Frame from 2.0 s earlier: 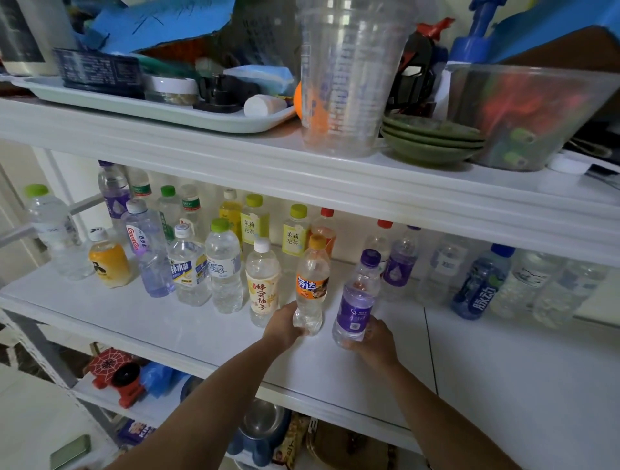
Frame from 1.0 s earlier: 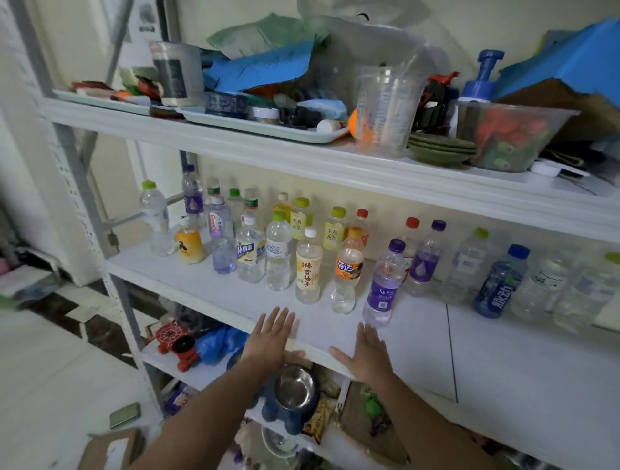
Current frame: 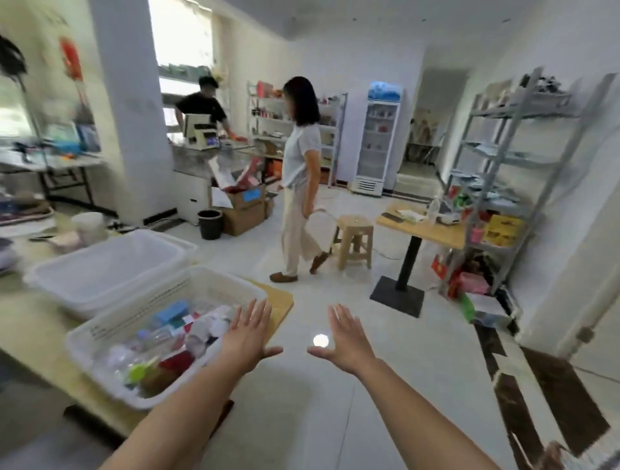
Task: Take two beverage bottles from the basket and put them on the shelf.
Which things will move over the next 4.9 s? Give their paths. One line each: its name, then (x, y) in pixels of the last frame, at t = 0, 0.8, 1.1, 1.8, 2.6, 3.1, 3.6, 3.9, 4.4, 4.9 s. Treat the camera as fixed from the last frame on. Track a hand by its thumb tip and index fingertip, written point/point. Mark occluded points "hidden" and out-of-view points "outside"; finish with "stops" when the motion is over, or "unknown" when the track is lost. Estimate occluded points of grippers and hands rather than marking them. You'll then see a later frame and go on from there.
amber tea bottle with white cap: (167, 372) (167, 372) (167, 372) (167, 372) (145, 327) (145, 338) (156, 337) (158, 310) (176, 283) (249, 277)
red-capped water bottle: (184, 325) (184, 325) (184, 325) (184, 325) (180, 331) (178, 333) (194, 315) (204, 288) (236, 267) (301, 280)
left hand: (282, 342)/(268, 298) (175, 352)/(139, 326) (167, 365)/(137, 331) (172, 368)/(170, 340) (150, 310)/(140, 317) (123, 340)/(143, 306) (135, 332)/(153, 312) (148, 320)/(147, 301) (186, 286)/(174, 280) (254, 283)/(250, 277)
right hand: (306, 345)/(331, 302) (214, 329)/(215, 288) (199, 336)/(194, 298) (182, 323)/(183, 295) (179, 338)/(175, 320) (177, 336)/(178, 319) (200, 317)/(197, 300) (205, 299)/(212, 290) (231, 272)/(226, 278) (293, 284)/(292, 284)

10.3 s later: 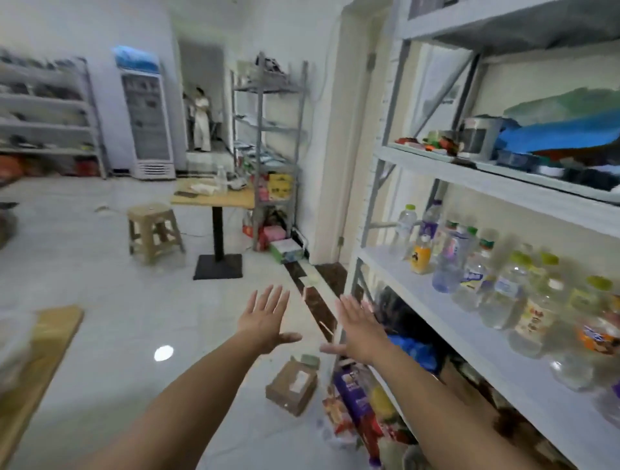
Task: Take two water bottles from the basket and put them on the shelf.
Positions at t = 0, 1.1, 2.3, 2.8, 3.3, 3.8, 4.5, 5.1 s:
clear water bottle with lime cap: hidden outside outside outside outside outside outside (39, 281)
small blue-label water bottle: hidden outside outside outside outside outside outside (133, 263)
left hand: (301, 331)/(286, 285) outside outside outside outside outside outside (65, 288)/(60, 282)
right hand: (316, 342)/(338, 292) outside outside outside outside outside outside (120, 277)/(136, 265)

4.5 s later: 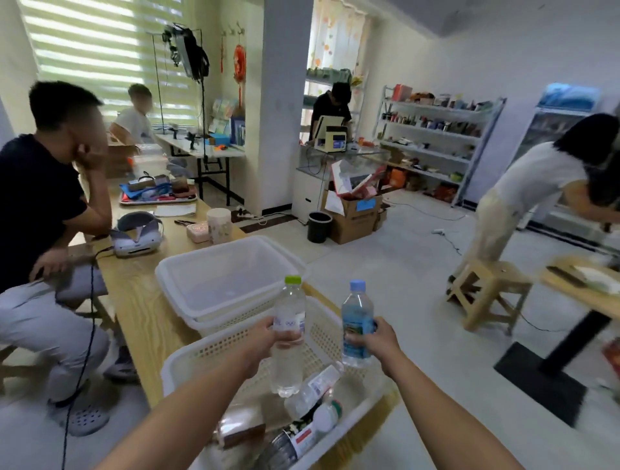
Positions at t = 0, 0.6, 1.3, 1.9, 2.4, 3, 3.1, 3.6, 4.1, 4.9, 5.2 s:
clear water bottle with lime cap: (289, 335) (463, 441) hidden hidden hidden hidden hidden hidden hidden hidden hidden
small blue-label water bottle: (356, 325) outside hidden hidden hidden hidden hidden hidden hidden hidden hidden
left hand: (305, 338)/(299, 324) (472, 452)/(464, 424) unknown
right hand: (345, 339)/(361, 326) outside unknown

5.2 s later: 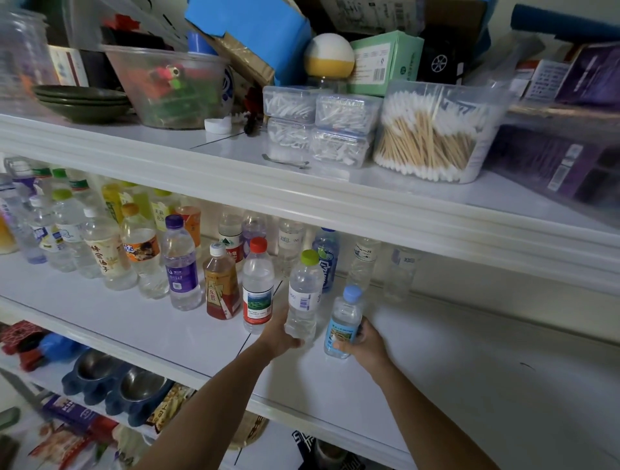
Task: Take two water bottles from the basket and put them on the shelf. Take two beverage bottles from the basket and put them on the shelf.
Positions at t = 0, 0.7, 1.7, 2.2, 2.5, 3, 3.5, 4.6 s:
left hand: (304, 343)/(302, 309) (277, 354)/(268, 304) outside unknown
right hand: (332, 349)/(344, 324) (315, 343)/(376, 302) outside unknown

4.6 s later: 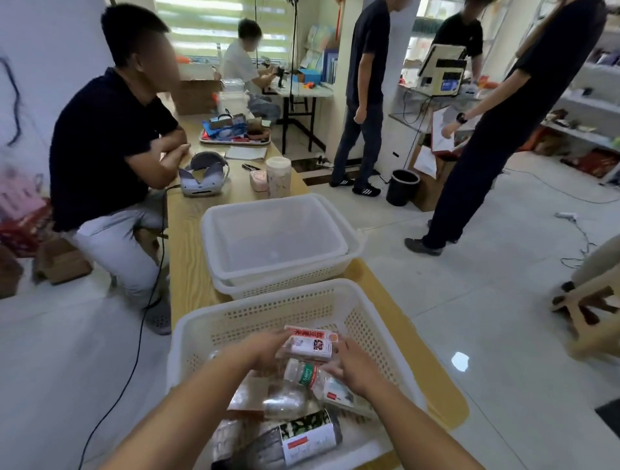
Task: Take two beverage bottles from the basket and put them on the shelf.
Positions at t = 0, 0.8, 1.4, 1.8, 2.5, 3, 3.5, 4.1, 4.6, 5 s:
white-capped bottle with red-and-white label: (310, 344) (315, 350) (308, 343) (278, 346) (317, 345) outside hidden hidden hidden hidden
white-capped bottle with green neck band: (331, 390) (332, 388) (330, 390) (331, 390) (392, 389) outside hidden hidden hidden hidden
left hand: (275, 362)/(296, 327) (303, 344)/(298, 327) (296, 350)/(289, 322) (267, 360)/(263, 336) (311, 380)/(318, 364) outside unknown
right hand: (322, 368)/(329, 345) (340, 410)/(343, 369) (331, 397)/(342, 377) (335, 410)/(351, 387) (375, 407)/(378, 395) outside unknown

